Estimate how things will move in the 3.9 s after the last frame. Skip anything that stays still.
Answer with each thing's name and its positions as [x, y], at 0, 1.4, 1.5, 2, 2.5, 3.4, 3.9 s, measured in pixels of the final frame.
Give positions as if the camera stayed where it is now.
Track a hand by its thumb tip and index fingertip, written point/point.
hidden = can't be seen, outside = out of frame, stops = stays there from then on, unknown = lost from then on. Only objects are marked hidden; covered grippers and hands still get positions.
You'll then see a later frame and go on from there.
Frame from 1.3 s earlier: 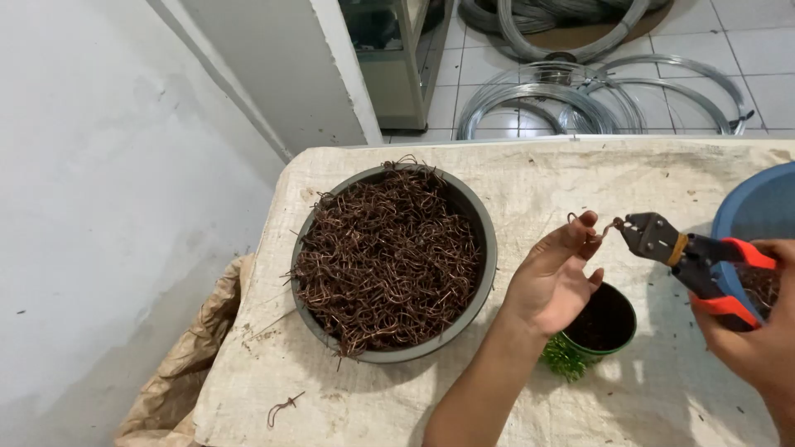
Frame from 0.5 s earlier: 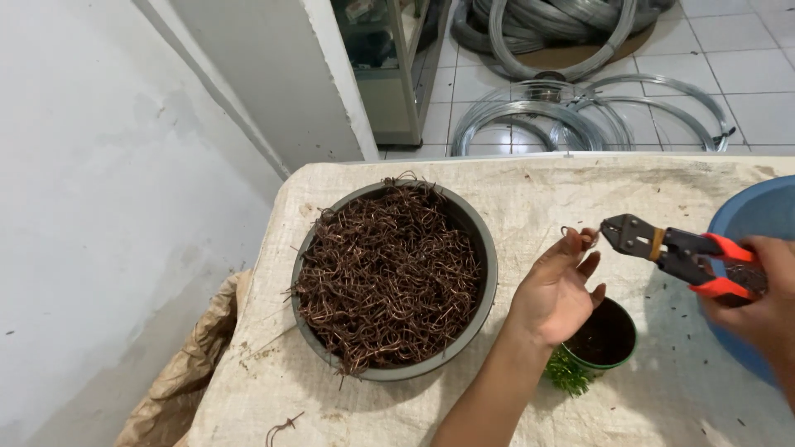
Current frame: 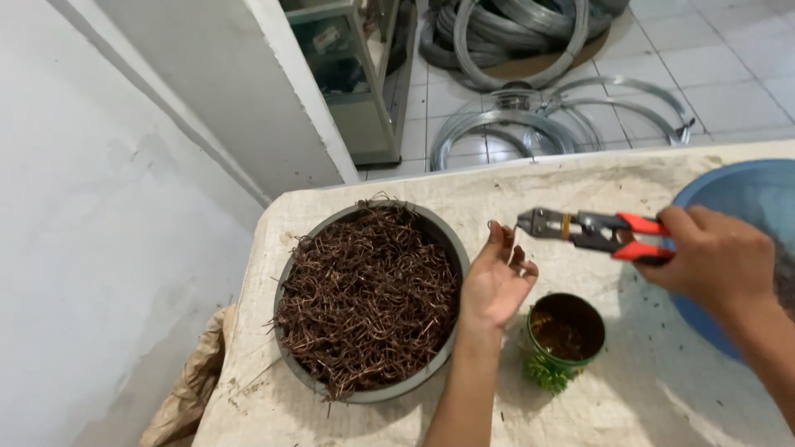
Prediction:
red and black wire cutters: [594, 231] [603, 224] [610, 224] [624, 222] [624, 225] [614, 229] [589, 259]
twisted rusty wire piece: hidden hidden hidden hidden hidden [500, 240] [534, 231]
left hand: [492, 228]/[509, 234] outside [782, 246]/outside [433, 246]/[419, 252] [394, 255]/[410, 249] [497, 231]/[499, 215] [521, 227]/[514, 213]
right hand: [638, 256]/[671, 231] [616, 263]/[624, 250] [611, 259]/[618, 249] [590, 258]/[585, 250] [589, 260]/[584, 252] [584, 263]/[578, 251] [591, 303]/[585, 282]

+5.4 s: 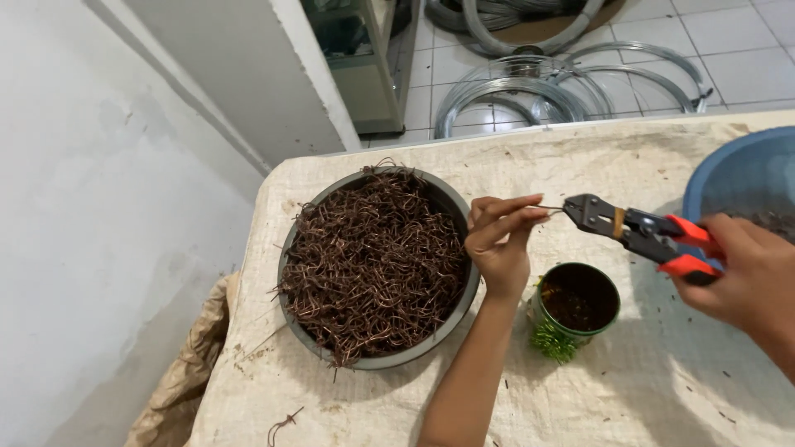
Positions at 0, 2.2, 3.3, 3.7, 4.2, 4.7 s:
red and black wire cutters: [642, 233] [616, 218] [629, 212] [647, 208] [662, 214] [659, 212]
left hand: [543, 213]/[540, 209] [548, 208]/[539, 199] [405, 232]/[404, 232] [402, 221]/[396, 221] [401, 175]/[388, 167] [421, 197]/[405, 197]
right hand: [677, 264]/[697, 235] [593, 256]/[584, 240] [598, 255]/[589, 238] [610, 251]/[595, 234] [621, 248]/[608, 232] [617, 248]/[605, 232]

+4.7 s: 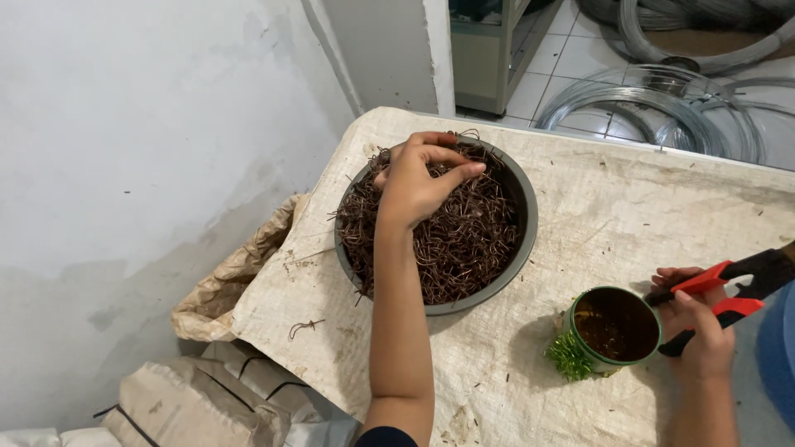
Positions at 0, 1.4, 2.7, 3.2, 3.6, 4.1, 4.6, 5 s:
red and black wire cutters: [753, 276] [732, 321] [718, 330] [715, 334] [731, 330] [745, 329] [751, 327] [738, 319]
twisted rusty wire piece: hidden [636, 226] [638, 259] [630, 261] [649, 271] [637, 258] [643, 264] [629, 250]
left hand: [487, 168]/[473, 166] [611, 209]/[621, 195] [634, 241]/[637, 245] [611, 247]/[639, 249] [638, 263]/[644, 230] [635, 242]/[616, 250] [641, 241]/[617, 258] [629, 230]/[610, 248]
right hand: [682, 297]/[677, 277] [714, 385]/[698, 355] [720, 372]/[746, 334] [717, 376]/[728, 346] [735, 373]/[748, 337] [765, 385]/outside [766, 378]/outside [755, 375]/[791, 313]

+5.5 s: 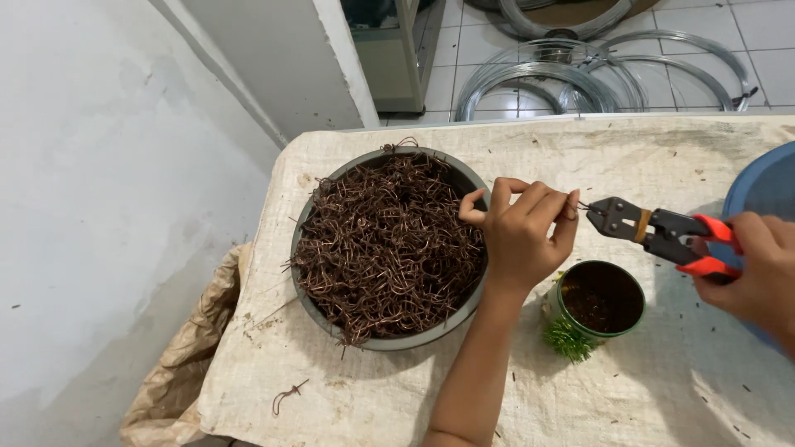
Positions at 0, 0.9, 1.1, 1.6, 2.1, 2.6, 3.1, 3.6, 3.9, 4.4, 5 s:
red and black wire cutters: [665, 233] [640, 200] [639, 203] [667, 193] [647, 194] [669, 187] [644, 200] [634, 211] [637, 198] [651, 211] [639, 210]
twisted rusty wire piece: [581, 206] [555, 191] [555, 190] [551, 189] [552, 188] [572, 197] [716, 237] hidden hidden hidden hidden
left hand: [574, 196]/[565, 213] [539, 182]/[535, 197] [539, 180]/[535, 197] [536, 180]/[530, 195] [537, 178]/[533, 195] [559, 187]/[551, 204] [716, 244]/[689, 238] outside outside [473, 205]/[461, 192] [473, 232]/[457, 227]
right hand: [702, 244]/[727, 241] [650, 239]/[672, 235] [628, 243]/[641, 242] [641, 228]/[626, 229] [643, 234]/[635, 231] [646, 235]/[634, 212] [625, 249]/[625, 233] [636, 269]/[639, 264] [639, 259]/[644, 261] [668, 248]/[630, 216] [656, 242]/[624, 219]

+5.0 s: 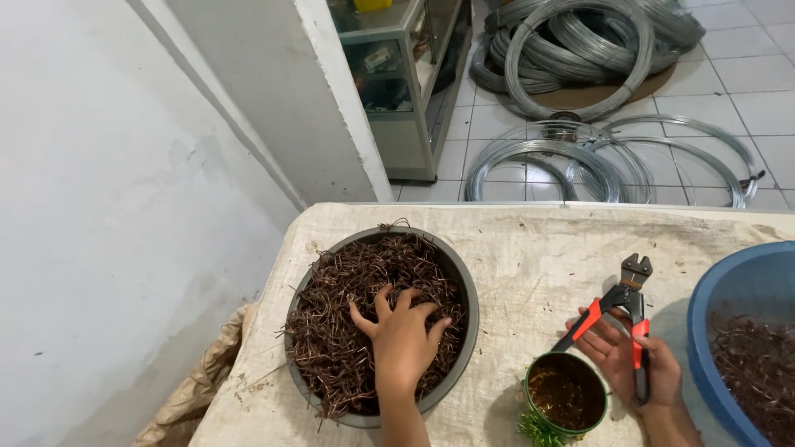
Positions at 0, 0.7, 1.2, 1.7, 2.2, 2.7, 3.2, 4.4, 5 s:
twisted rusty wire piece: hidden hidden hidden hidden hidden hidden [478, 292] [494, 305] [530, 309]
left hand: [451, 319]/[438, 312] [454, 325]/[441, 310] [448, 326]/[434, 316] [442, 321]/[435, 319] [437, 308]/[438, 303] [469, 306]/[471, 301] [476, 303]/[478, 297] [490, 307]/[495, 301] [521, 324]/[530, 312]
right hand: [638, 339]/[608, 311] [639, 338]/[609, 310] [640, 337]/[610, 310] [640, 337]/[610, 309] [639, 335]/[612, 310] [637, 333]/[606, 308] [635, 328]/[605, 307] [654, 351]/[608, 292] [592, 356]/[584, 291]

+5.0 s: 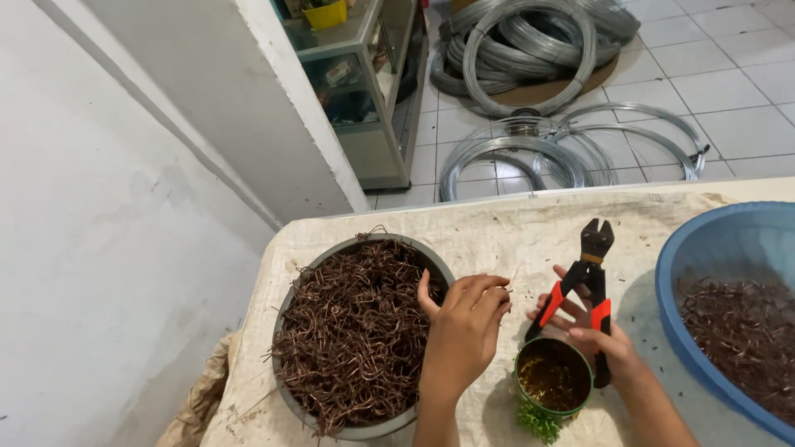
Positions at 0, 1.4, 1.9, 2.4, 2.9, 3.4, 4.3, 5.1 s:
red and black wire cutters: [584, 279] [621, 290] [611, 302] [605, 300] [578, 289] [577, 282] [584, 279] [605, 241]
twisted rusty wire piece: [508, 293] [519, 293] [530, 307] [535, 310] [514, 305] [514, 303] [511, 295] [497, 282]
left hand: [501, 308]/[508, 295] [504, 314]/[512, 317] [513, 319]/[520, 328] [517, 323]/[525, 330] [502, 320]/[512, 329] [504, 319]/[512, 317] [515, 322]/[517, 320] [501, 310]/[501, 307]
right hand: [571, 331]/[557, 271] [642, 331]/[637, 268] [629, 339]/[627, 275] [629, 338]/[617, 263] [608, 322]/[599, 267] [610, 317]/[600, 259] [601, 312]/[603, 238] [630, 271]/[640, 254]

